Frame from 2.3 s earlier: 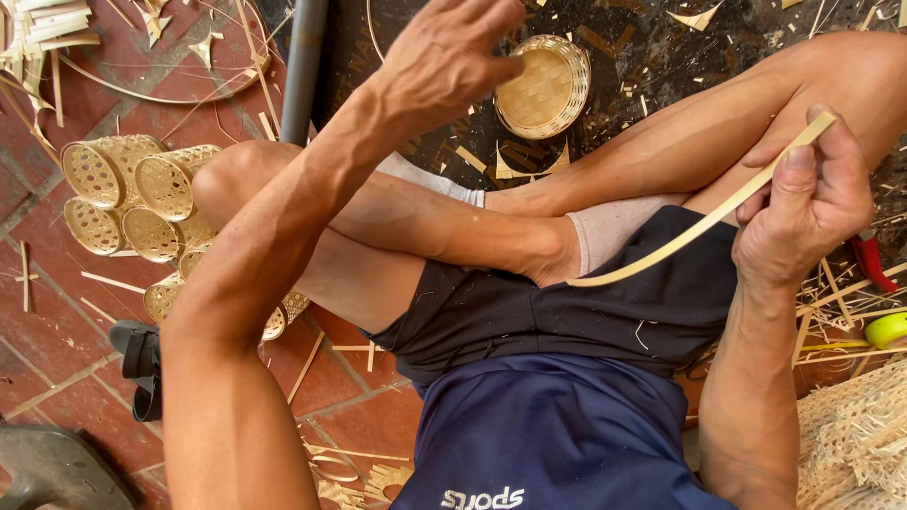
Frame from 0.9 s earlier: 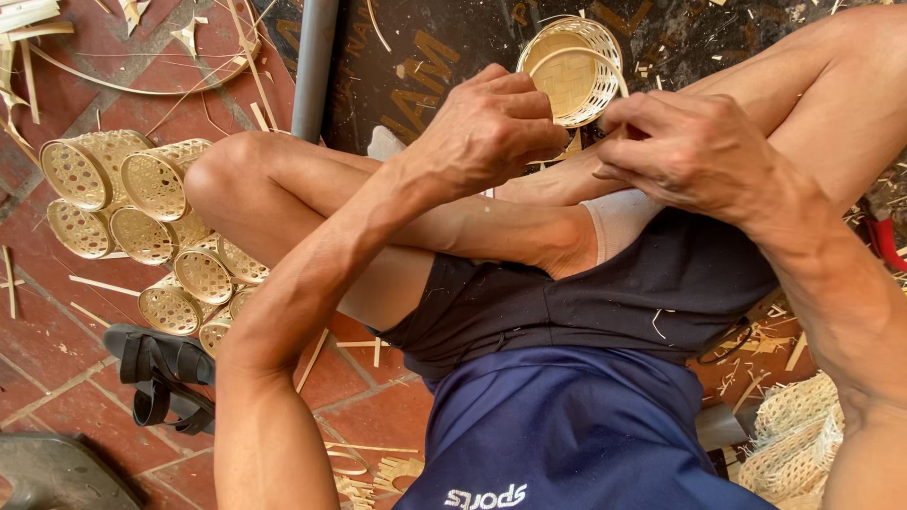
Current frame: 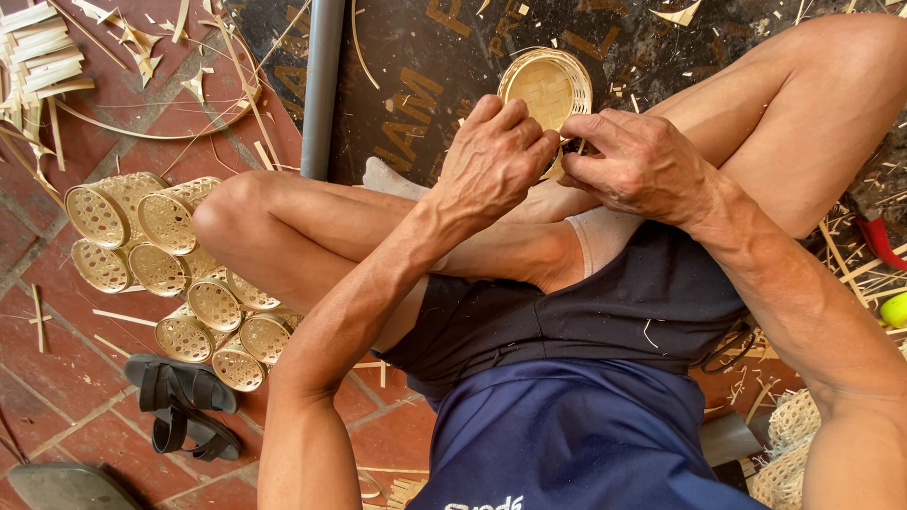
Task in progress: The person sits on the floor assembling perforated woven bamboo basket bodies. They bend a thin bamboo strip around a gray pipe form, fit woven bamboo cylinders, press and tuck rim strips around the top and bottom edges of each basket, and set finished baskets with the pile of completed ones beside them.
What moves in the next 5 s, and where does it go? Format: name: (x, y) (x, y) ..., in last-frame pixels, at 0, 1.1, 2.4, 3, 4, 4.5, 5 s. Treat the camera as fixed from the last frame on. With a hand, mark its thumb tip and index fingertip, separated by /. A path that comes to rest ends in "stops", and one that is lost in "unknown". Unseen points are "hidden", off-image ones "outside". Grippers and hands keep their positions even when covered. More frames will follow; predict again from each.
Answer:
perforated woven bamboo basket: (546, 93) (490, 84) (560, 90) (551, 93) (534, 103) (499, 161) (462, 146)
thin bamboo rim strip: (550, 54) (494, 45) (562, 54) (550, 57) (537, 88) (521, 151) (480, 116)
left hand: (544, 153)/(543, 141) (482, 138)/(489, 133) (535, 158)/(533, 156) (531, 161)/(531, 157) (524, 180)/(520, 170) (499, 269)/(489, 259) (465, 247)/(453, 234)
right hand: (570, 175)/(579, 162) (525, 148)/(530, 135) (565, 131)/(562, 114) (567, 141)/(590, 145) (567, 158)/(578, 154) (566, 243)/(549, 220) (528, 217)/(513, 199)

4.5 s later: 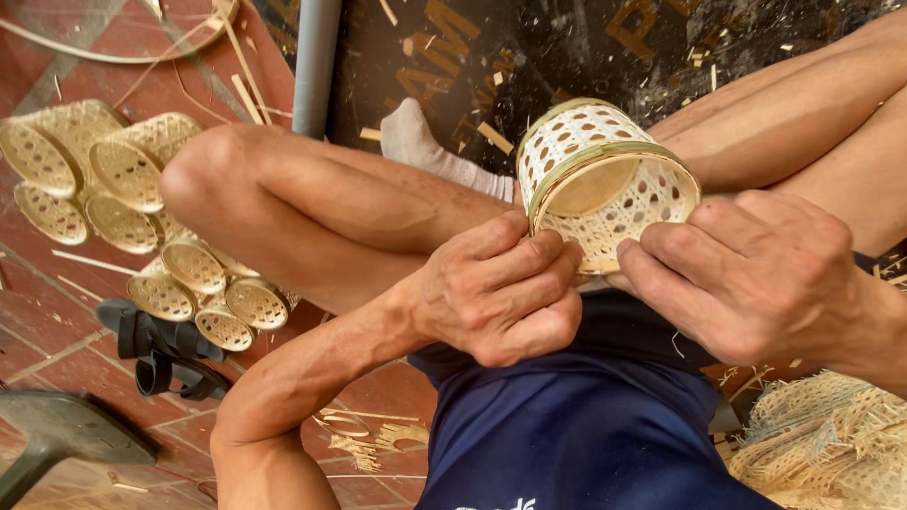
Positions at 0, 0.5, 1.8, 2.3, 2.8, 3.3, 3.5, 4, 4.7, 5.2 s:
perforated woven bamboo basket: (602, 184) (552, 156) (520, 114) (520, 114) (520, 114) (520, 114) (520, 114) (520, 114) (529, 84) (520, 95)
thin bamboo rim strip: (609, 154) (565, 103) (680, 215) (853, 158) (904, 119) (901, 124) (879, 113) (681, 204) (740, 105) (681, 127)
red-handled pruning shears: outside outside outside (836, 212) (824, 398) (793, 403) (851, 355) outside stops
left hand: (563, 293)/(557, 285) (521, 259)/(513, 248) (566, 325)/(570, 314) (777, 305)/(787, 284) (830, 335)/(849, 319) (816, 344)/(833, 335) (795, 329)/(806, 319) (404, 401)/(434, 359) (482, 59)/(470, 18) (474, 108)/(458, 43)
right hand: (644, 270)/(631, 244) (599, 230)/(586, 208) (873, 185)/outside (822, 207)/(900, 174) (768, 363)/(899, 341) (753, 358)/(822, 349) (817, 309)/(892, 291) outside (901, 281)/(880, 259) (882, 217)/(855, 222)

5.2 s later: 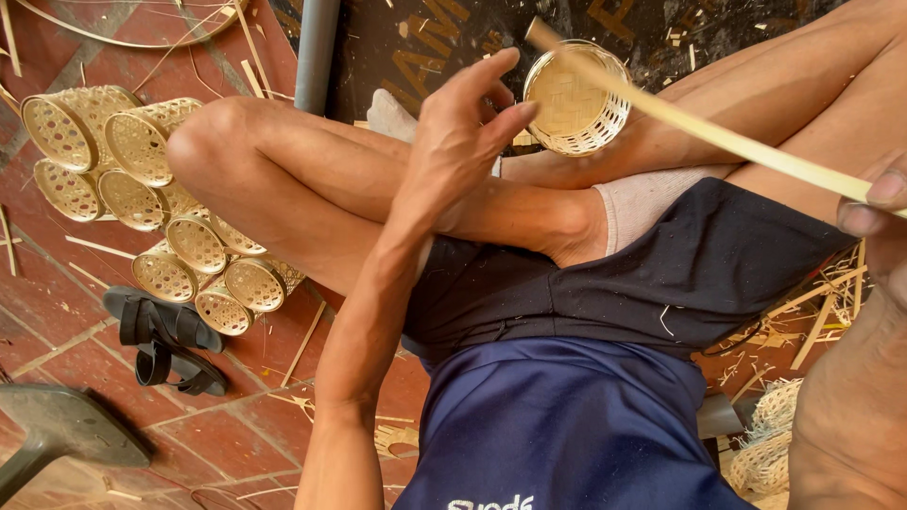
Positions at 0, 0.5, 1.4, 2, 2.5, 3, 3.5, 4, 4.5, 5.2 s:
perforated woven bamboo basket: (577, 96) (577, 96) (567, 90) (563, 84) (578, 74) (573, 68) (570, 62) stops
thin bamboo rim strip: (709, 135) (630, 115) (575, 42) (583, 37) (588, 24) (585, 16) (584, 8) stops
left hand: (532, 110)/(519, 56) (541, 211)/(553, 193) (543, 145)/(536, 143) (536, 149)/(538, 135) (544, 128)/(548, 122) (537, 125)/(542, 124) (544, 123)/(548, 121) (542, 125)/(545, 120) (546, 119)/(547, 119) (550, 113)/(541, 106)
right hand: (900, 214)/(875, 220) (665, 198)/(674, 178) (601, 179)/(609, 171) (572, 182)/(576, 174) (585, 172)/(592, 162) (585, 157)/(599, 146) (573, 145)/(595, 135) (572, 140)/(591, 133) (583, 115)/(583, 106) (568, 109)/(578, 97)

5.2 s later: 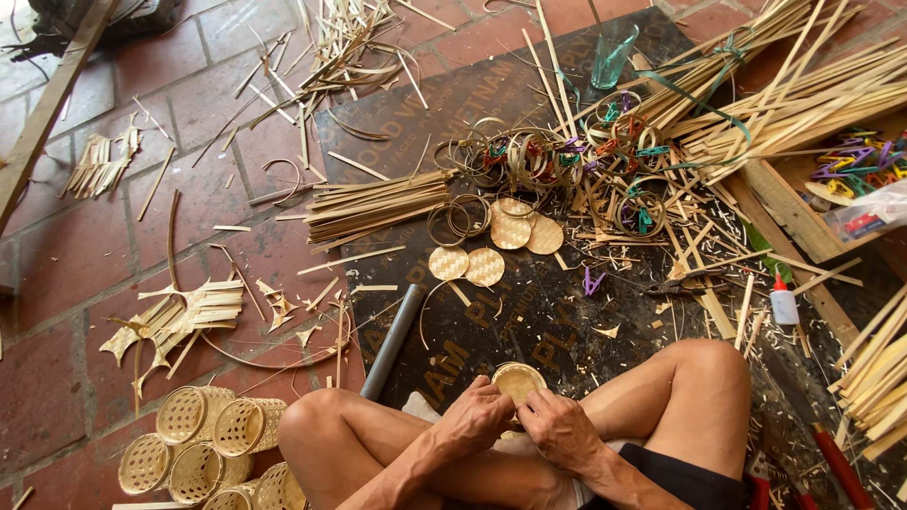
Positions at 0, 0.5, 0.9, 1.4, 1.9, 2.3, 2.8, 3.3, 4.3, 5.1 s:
perforated woven bamboo basket: (517, 390) (515, 387) (510, 388) (510, 384) (530, 404) (531, 423) (536, 438) (516, 433) (502, 446) (504, 440)
thin bamboo rim strip: (519, 366) (514, 366) (515, 365) (517, 362) (520, 359) (523, 384) (535, 422) (515, 424) (502, 435) (502, 425)
left hand: (512, 419)/(506, 414) (513, 417)/(507, 415) (510, 415)/(505, 414) (511, 413)/(512, 411) (505, 473)/(521, 448) (507, 509)/(525, 478) outside/(520, 485) (498, 502)/(506, 475) (501, 485)/(501, 472) (504, 492)/(511, 468)
right hand: (523, 419)/(527, 412) (525, 412)/(531, 410) (524, 417)/(530, 413) (526, 411)/(530, 408) (589, 463)/(580, 439) (562, 499)/(551, 467) (561, 503)/(567, 485) (543, 485)/(550, 473) (536, 489)/(532, 480) (530, 485)/(526, 472)

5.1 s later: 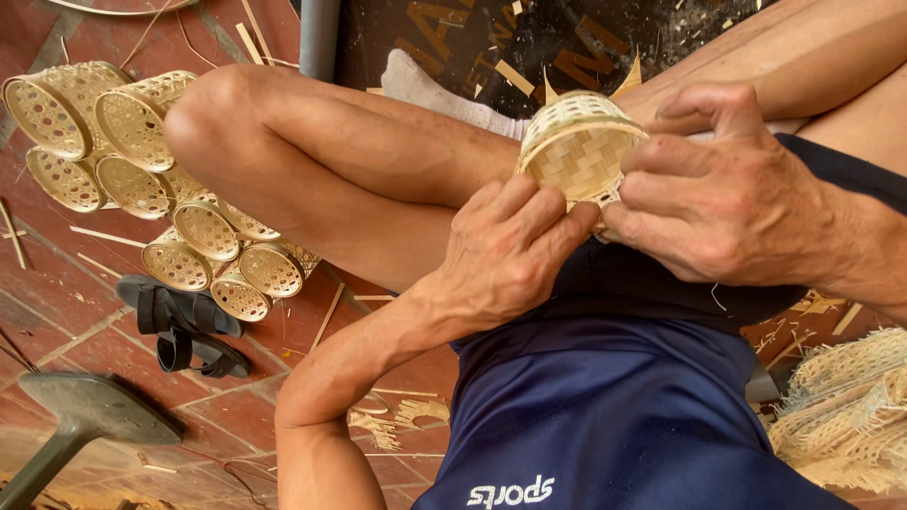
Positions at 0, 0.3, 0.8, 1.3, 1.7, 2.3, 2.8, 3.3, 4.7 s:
perforated woven bamboo basket: (581, 153) (577, 149) (579, 169) (583, 247) (586, 270) (626, 266) (606, 215) (609, 249) (598, 208)
thin bamboo rim strip: (581, 123) (572, 95) (561, 86) (578, 185) (582, 209) (644, 200) hidden hidden hidden
left hand: (571, 239)/(590, 207) (574, 219)/(591, 194) (556, 214)/(559, 187) (547, 261)/(561, 225) (562, 291)/(575, 245) (597, 253)/(599, 231) (650, 298)/(641, 280) (558, 226)/(589, 193) (572, 162)/(602, 146)
right hand: (620, 229)/(618, 214) (637, 203)/(614, 189) (603, 202)/(599, 172) (650, 230)/(634, 199) (637, 258)/(635, 246) (704, 252)/(689, 238) (671, 235)/(685, 198) (630, 210)/(631, 181) (629, 159)/(664, 151)

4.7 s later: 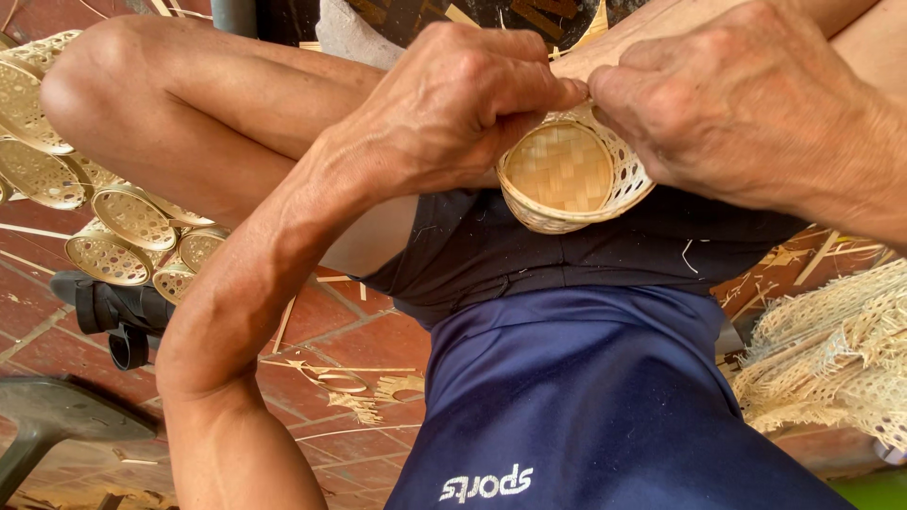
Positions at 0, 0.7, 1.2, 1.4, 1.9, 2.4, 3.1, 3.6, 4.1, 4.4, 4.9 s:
perforated woven bamboo basket: (574, 167) (599, 240) (606, 256) (608, 260) (585, 273) (587, 241) (570, 234) (571, 240) (569, 220) (562, 225) (531, 243)
left hand: (546, 118)/(577, 98) (582, 251)/(591, 226) (604, 281)/(622, 260) (599, 279)/(611, 261) (576, 349)/(572, 324) (561, 280)/(550, 247) (567, 229)/(563, 205) (563, 224)/(558, 204) (549, 219)/(555, 191) (531, 249)/(541, 226) (517, 310)/(504, 291)
right hand: (606, 112)/(642, 101) (649, 251)/(656, 225) (677, 243)/(682, 253) (662, 256)/(674, 252) (636, 341)/(645, 314) (634, 272)/(632, 228) (610, 247)/(629, 225) (610, 246)/(635, 209) (618, 205)/(624, 200) (594, 249)/(631, 228) (586, 297)/(592, 278)

